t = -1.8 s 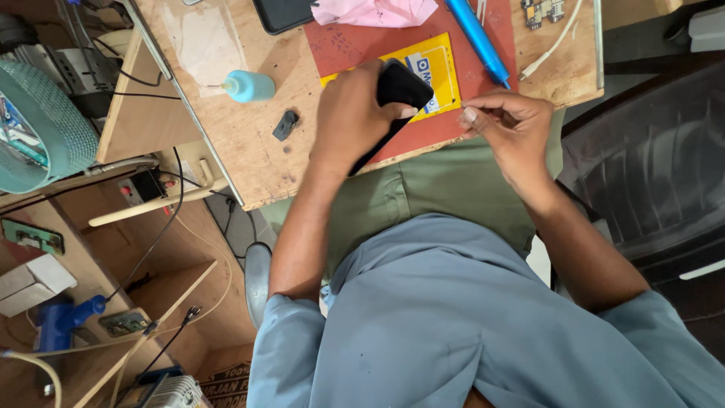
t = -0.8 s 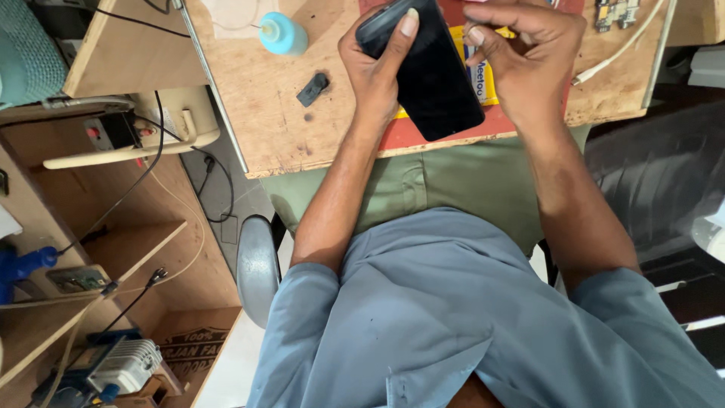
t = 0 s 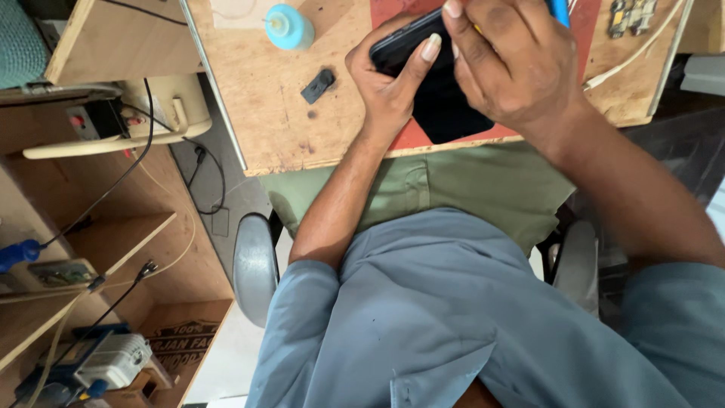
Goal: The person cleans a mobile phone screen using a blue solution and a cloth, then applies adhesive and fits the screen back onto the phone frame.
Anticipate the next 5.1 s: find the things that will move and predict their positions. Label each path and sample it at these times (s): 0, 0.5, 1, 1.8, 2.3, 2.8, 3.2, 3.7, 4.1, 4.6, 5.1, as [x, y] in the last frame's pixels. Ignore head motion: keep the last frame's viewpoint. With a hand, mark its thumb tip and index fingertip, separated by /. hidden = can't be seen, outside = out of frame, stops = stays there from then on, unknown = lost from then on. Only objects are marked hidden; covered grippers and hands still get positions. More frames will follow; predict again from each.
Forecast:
black smartphone: [433, 77] [440, 97] [434, 100] [435, 105] [425, 92] [427, 75] [426, 80] [423, 78] [417, 80] stops
left hand: [431, 46]/[424, 25] [436, 75]/[431, 56] [438, 82]/[433, 59] [435, 94]/[436, 73] [413, 74]/[408, 51] [410, 33]/[406, 23] [414, 36]/[407, 22] [409, 29]/[405, 17] [410, 27]/[408, 18] [406, 30]/[402, 20] [405, 32]/[402, 27]
right hand: [469, 24]/outside [539, 52]/[528, 39] [471, 64]/[449, 52] [520, 61]/[529, 54] [476, 66]/[489, 60] [490, 51]/[483, 45] [486, 51]/[488, 49] [464, 42]/[465, 37] [434, 22]/[426, 5] [446, 73]/[434, 31] [459, 84]/[435, 38]

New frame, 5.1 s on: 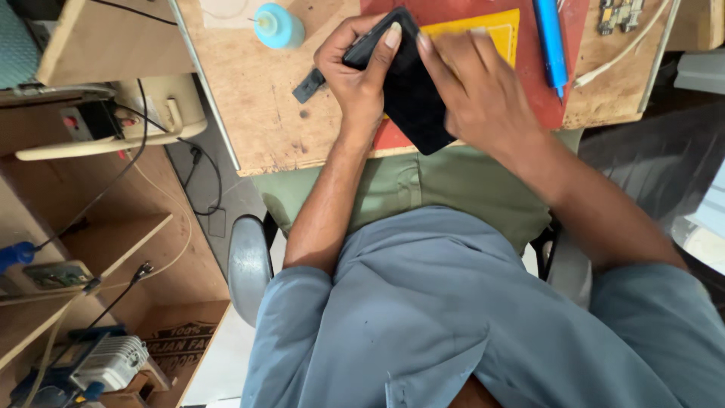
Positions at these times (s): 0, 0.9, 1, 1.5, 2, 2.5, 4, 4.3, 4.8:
black smartphone: [406, 83] [408, 89] [407, 92] [409, 92] [413, 93] stops
left hand: [397, 32]/[394, 27] [396, 34]/[392, 31] [393, 34]/[389, 31] [393, 36]/[388, 37] [393, 36]/[388, 35] [389, 37]/[386, 34] [394, 41]/[388, 43] stops
right hand: [452, 84]/[426, 38] [451, 81]/[423, 40] [438, 60]/[407, 11] [460, 102]/[432, 56] [493, 153]/[472, 122] [424, 62]/[402, 16] [456, 86]/[427, 46] [447, 90]/[424, 45] [520, 138]/[498, 119]

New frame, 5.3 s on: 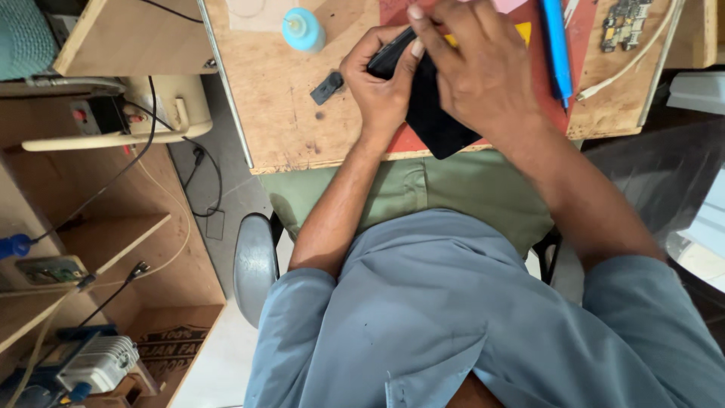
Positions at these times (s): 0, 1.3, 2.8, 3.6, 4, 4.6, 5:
black smartphone: [428, 95] [436, 105] [413, 105] [423, 92] [438, 84] [429, 88] [431, 87]
left hand: [419, 40]/[415, 37] [452, 96]/[438, 80] [395, 77]/[403, 57] [396, 47]/[396, 30] [397, 47]/[397, 31] stops
right hand: [439, 54]/[421, 19] [442, 97]/[460, 64] [425, 81]/[404, 57] [424, 85]/[408, 30] [504, 120]/[496, 83] [455, 101]/[446, 53] [456, 111]/[445, 52]

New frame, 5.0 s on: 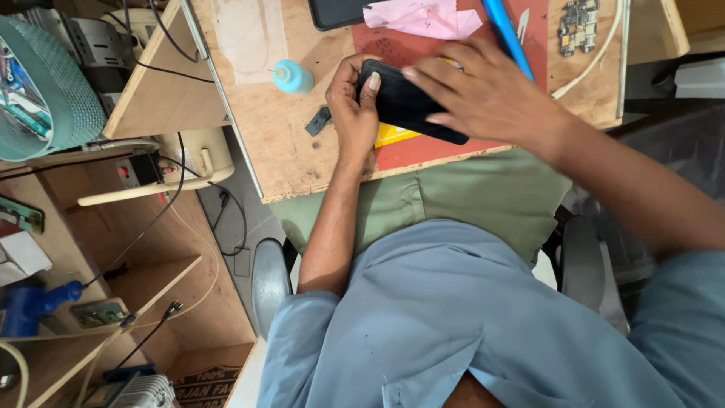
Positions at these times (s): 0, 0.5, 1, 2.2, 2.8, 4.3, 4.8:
black smartphone: [410, 103] [421, 103] [417, 116] [423, 106] [423, 102] [411, 106] [409, 105]
left hand: [377, 76]/[377, 62] [376, 77]/[377, 62] [377, 79]/[375, 61] [376, 77]/[374, 65] [372, 83]/[367, 71] [446, 112]/[441, 56] [450, 119]/[445, 63]
right hand: [435, 121]/[414, 71] [483, 130]/[465, 90] [393, 105]/[363, 53] [485, 126]/[485, 93] [468, 109]/[482, 93] [474, 103]/[479, 65] [461, 103]/[468, 63]

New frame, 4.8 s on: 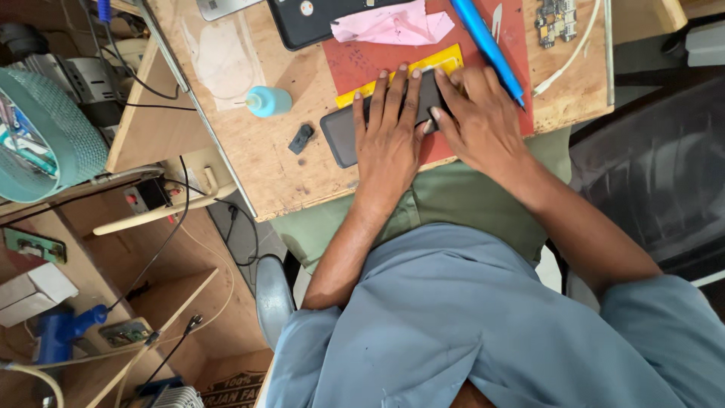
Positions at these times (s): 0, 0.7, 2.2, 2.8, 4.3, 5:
black smartphone: [383, 118] [384, 117] [374, 115] [374, 115] [374, 115] [396, 102]
left hand: [427, 127]/[414, 74] [426, 122]/[414, 70] [372, 148]/[370, 147] [373, 149]/[373, 150] [303, 151]/[284, 140] [424, 121]/[397, 78]
right hand: [436, 111]/[437, 71] [436, 111]/[443, 75] [387, 147]/[380, 144] [394, 136]/[399, 135] [474, 57]/[473, 56] [469, 78]/[464, 69]

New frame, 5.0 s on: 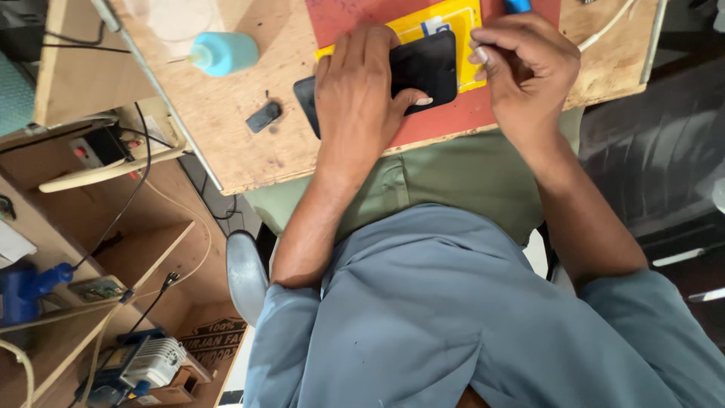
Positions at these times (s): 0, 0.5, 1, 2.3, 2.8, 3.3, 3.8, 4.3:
black smartphone: [387, 83] [388, 68] [386, 60] [390, 70] [387, 72] [384, 80] [384, 87] [377, 89]
left hand: [423, 99]/[392, 41] [414, 95]/[392, 69] [412, 92]/[393, 64] [415, 98]/[391, 68] [413, 98]/[390, 64] [414, 102]/[388, 67] [414, 104]/[391, 70] [410, 101]/[390, 76]
right hand: [484, 44]/[480, 33] [454, 49]/[460, 41] [437, 68]/[434, 46] [443, 98]/[445, 68] [452, 95]/[440, 62] [450, 111]/[438, 74] [475, 104]/[482, 45] [420, 101]/[414, 66]

